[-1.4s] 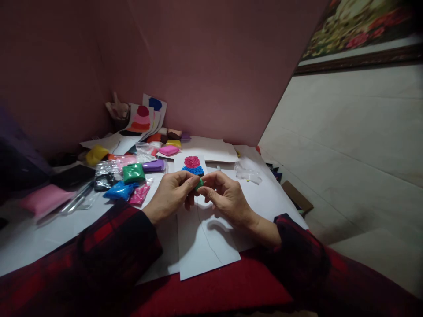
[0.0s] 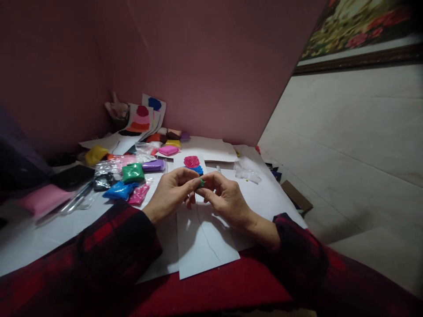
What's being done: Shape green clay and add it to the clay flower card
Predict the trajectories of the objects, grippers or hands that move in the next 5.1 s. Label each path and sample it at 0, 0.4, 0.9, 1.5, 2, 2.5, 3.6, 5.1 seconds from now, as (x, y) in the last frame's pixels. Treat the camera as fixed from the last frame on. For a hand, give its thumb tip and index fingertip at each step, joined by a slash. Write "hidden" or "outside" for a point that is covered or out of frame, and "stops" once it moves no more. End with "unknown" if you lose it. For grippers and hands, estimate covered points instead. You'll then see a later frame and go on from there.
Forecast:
left hand: (206, 180)/(201, 180) (205, 181)/(201, 183) (208, 182)/(205, 181) (207, 181)/(200, 181) (207, 183)/(201, 186) (203, 180)/(197, 182) (205, 179)/(199, 184) (204, 183)/(202, 193)
right hand: (196, 189)/(197, 184) (200, 188)/(198, 189) (202, 184)/(200, 187) (199, 187)/(198, 178) (202, 187)/(204, 188) (202, 185)/(205, 188) (201, 186)/(203, 188) (200, 190)/(201, 192)

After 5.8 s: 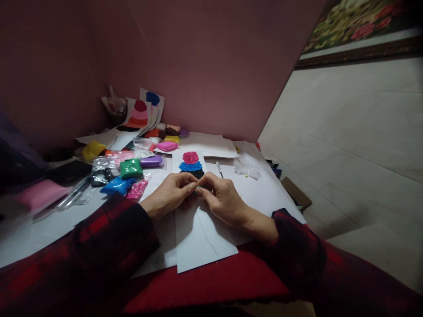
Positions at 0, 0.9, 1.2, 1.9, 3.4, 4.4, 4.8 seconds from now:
small piece of green clay: (197, 187) (197, 181) (193, 171) (198, 173) (197, 179) stops
left hand: (205, 184)/(202, 189) (199, 177)/(195, 179) (187, 164)/(182, 163) (198, 173)/(196, 171) (199, 172)/(192, 176) (204, 181)/(200, 185) (204, 177)/(201, 179)
right hand: (197, 189)/(199, 191) (199, 179)/(202, 183) (206, 171)/(209, 173) (204, 172)/(200, 172) (199, 182)/(204, 182) (195, 182)/(201, 182) (198, 180)/(201, 179)

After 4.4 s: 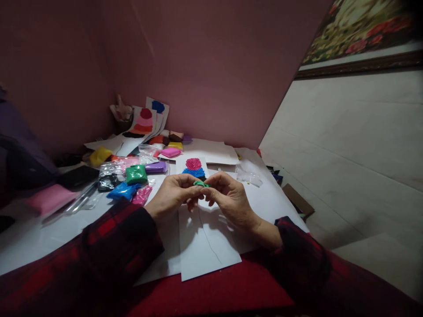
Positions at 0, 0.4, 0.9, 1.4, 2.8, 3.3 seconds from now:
left hand: (210, 188)/(205, 192) (209, 184)/(206, 186) (209, 184)/(204, 190) (209, 185)/(205, 188) (198, 176)/(194, 174) (208, 186)/(201, 184)
right hand: (201, 189)/(206, 188) (203, 187)/(206, 186) (200, 193)/(202, 188) (203, 190)/(202, 187) (207, 182)/(209, 186) (197, 194)/(201, 185)

